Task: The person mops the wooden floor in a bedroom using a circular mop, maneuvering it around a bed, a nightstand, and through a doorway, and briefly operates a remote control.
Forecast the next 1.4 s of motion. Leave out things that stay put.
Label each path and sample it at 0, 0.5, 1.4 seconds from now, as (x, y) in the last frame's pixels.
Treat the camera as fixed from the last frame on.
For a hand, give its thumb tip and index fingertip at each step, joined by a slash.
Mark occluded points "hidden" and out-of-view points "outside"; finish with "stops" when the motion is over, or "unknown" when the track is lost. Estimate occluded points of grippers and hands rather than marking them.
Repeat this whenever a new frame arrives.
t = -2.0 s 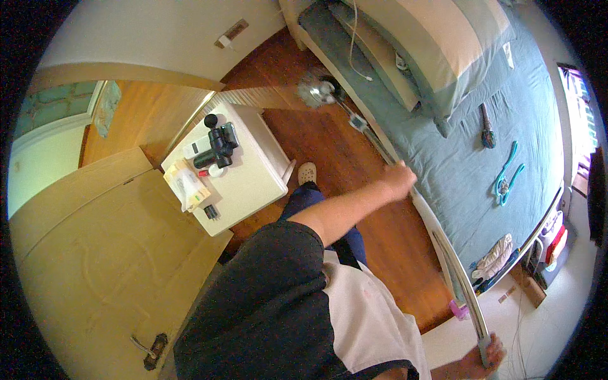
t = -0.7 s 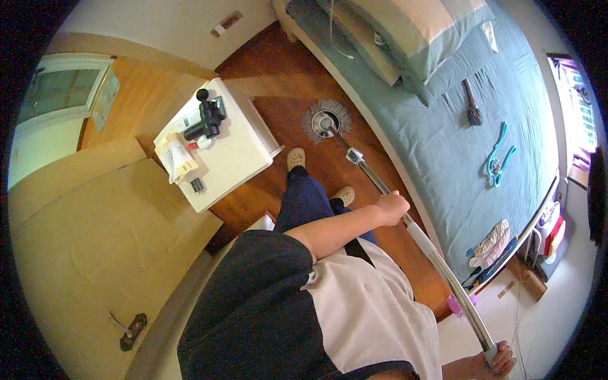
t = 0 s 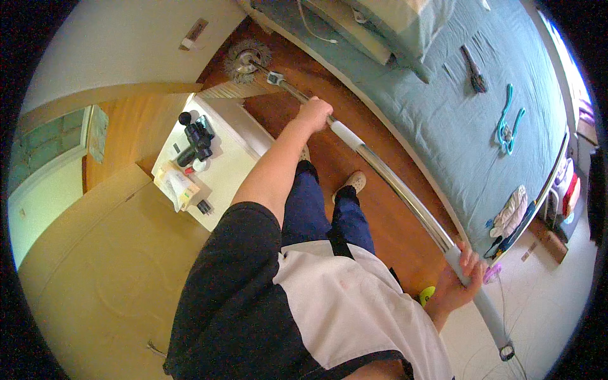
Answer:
spin mop with metal handle: (347, 136) (443, 260) (312, 131)
left hand: (324, 122)/(326, 119) (422, 241)/(424, 237) (295, 116)/(297, 114)
right hand: (482, 270)/(473, 279) (497, 378)/(491, 378) (460, 269)/(451, 278)

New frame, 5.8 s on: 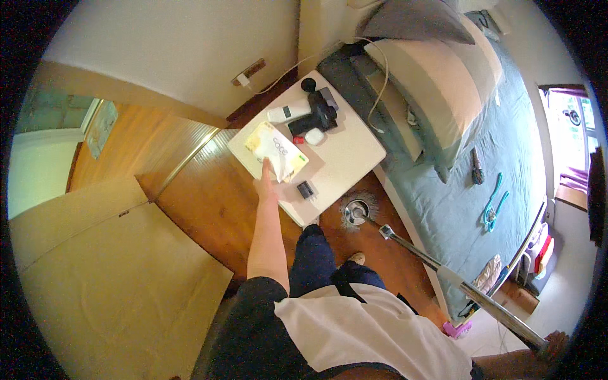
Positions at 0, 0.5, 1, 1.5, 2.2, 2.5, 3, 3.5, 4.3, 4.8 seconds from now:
spin mop with metal handle: hidden hidden (440, 296) (440, 321) (424, 309) (412, 308) (386, 321) (378, 317) (316, 273) (281, 262)
white nightstand: (309, 150) (308, 146) (313, 134) stops
left hand: (267, 161)/(267, 165) (267, 155)/(260, 160) (332, 213)/(325, 207) (434, 305)/(431, 302) (417, 283)/(416, 280) (407, 282)/(407, 280) (380, 301)/(379, 297) (370, 298)/(370, 294) (324, 241)/(319, 240) (292, 227)/(289, 227)

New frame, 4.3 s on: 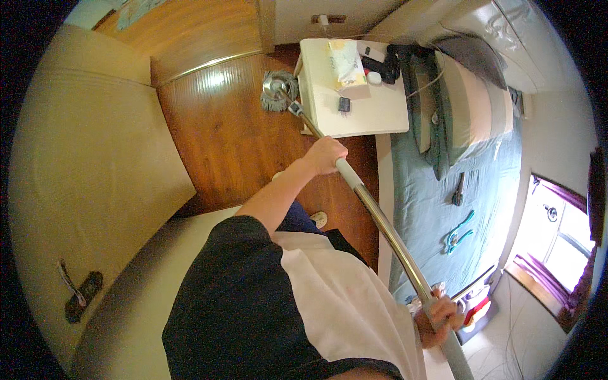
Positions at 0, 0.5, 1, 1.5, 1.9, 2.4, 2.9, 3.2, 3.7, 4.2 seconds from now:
spin mop with metal handle: (348, 173) (316, 149) (329, 216) (311, 164) (342, 163) (418, 235) (402, 200) (403, 143) (258, 120) (297, 131)
left hand: (343, 164)/(340, 160) (317, 139)/(313, 138) (323, 201)/(315, 201) (304, 150)/(301, 145) (313, 157)/(306, 151) (386, 223)/(386, 218) (397, 204)/(395, 199) (401, 154)/(388, 156) (225, 94)/(230, 115) (280, 135)/(290, 159)
right hand: (448, 327)/(446, 327) (444, 279)/(442, 278) (477, 296)/(475, 298) (451, 258)/(448, 256) (432, 227)/(434, 233) (465, 267)/(467, 261) (425, 273)/(425, 269) (424, 257)/(424, 255) (431, 137)/(431, 139) (372, 54)/(376, 48)

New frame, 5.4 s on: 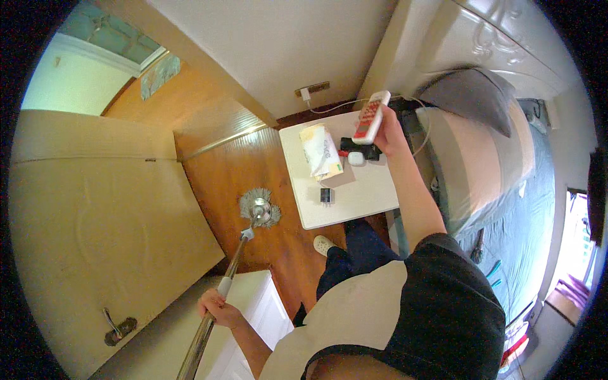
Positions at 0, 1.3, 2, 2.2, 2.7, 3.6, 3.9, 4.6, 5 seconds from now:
spin mop with metal handle: (224, 287) (214, 279) (212, 269) (211, 271) (210, 272) (208, 269) (208, 269) (209, 266) (255, 238)
red and white remote control: (371, 118) (456, 241) (479, 231) (485, 216) (509, 213) (523, 220) (524, 220) (538, 220) (587, 216)
left hand: (206, 297)/(216, 307) (192, 267)/(198, 275) (185, 254)/(190, 262) (182, 259)/(187, 267) (180, 263)/(184, 272) (178, 262)/(181, 266) (178, 260)/(181, 266) (185, 259)/(185, 259) (198, 241)/(190, 245)
right hand: (382, 103)/(367, 104) (477, 224)/(464, 218) (483, 237)/(479, 232) (484, 226)/(479, 215) (498, 227)/(499, 208) (516, 218)/(515, 201) (517, 216)/(517, 200) (536, 215)/(534, 203) (587, 212)/(587, 203)

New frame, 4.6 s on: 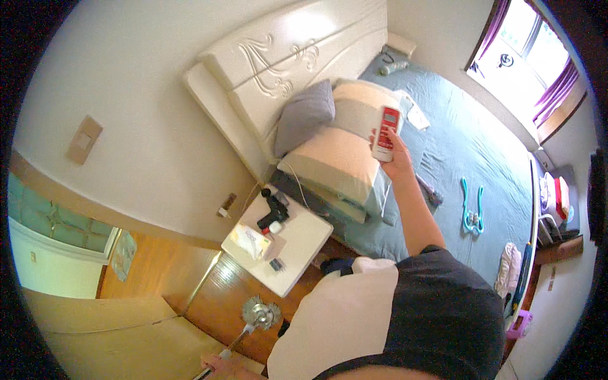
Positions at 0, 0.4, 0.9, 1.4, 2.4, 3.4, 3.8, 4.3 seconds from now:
spin mop with metal handle: (225, 354) (251, 324) (254, 322) (230, 351) (226, 342) (219, 336) (190, 345) (160, 324)
red and white remote control: (387, 133) (430, 68) (427, 47) (387, 94) (292, 235) stops
left hand: (205, 356)/(206, 357) (214, 347)/(211, 353) (222, 339)/(212, 347) (222, 353)/(220, 357) (216, 350)/(226, 354) (229, 316)/(226, 322) (202, 318)/(203, 322) (182, 304)/(180, 308)
right hand: (390, 131)/(383, 127) (432, 64)/(427, 62) (427, 42)/(423, 40) (389, 90)/(384, 90) (297, 239)/(303, 229) (126, 309)/(153, 293) (193, 369)/(200, 361) (142, 328)/(146, 320)

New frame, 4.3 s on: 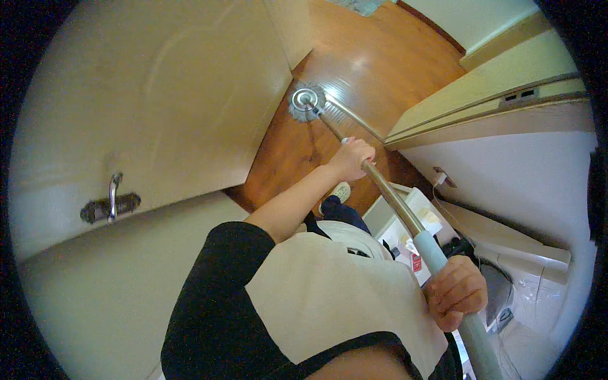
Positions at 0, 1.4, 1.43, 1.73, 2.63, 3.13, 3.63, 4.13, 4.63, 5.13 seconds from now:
spin mop with metal handle: (368, 166) (353, 37) (354, 35) (367, 32) (407, 174) (402, 157) (413, 157) (401, 134) (396, 113) (393, 87)
left hand: (373, 163)/(368, 161) (361, 76)/(357, 70) (363, 74)/(360, 68) (381, 70)/(377, 67) (391, 193)/(393, 186) (387, 168)/(390, 166) (398, 174)/(400, 172) (389, 154)/(390, 150) (384, 138)/(384, 132) (384, 116)/(382, 112)
right hand: (449, 314)/(454, 308) (493, 32)/(510, 62) (488, 29)/(505, 59) (479, 16)/(491, 33) outside (369, 322)/(364, 326) (445, 363)/(429, 367) (509, 346)/(490, 346) (505, 279)/(481, 287) (492, 225)/(474, 240)

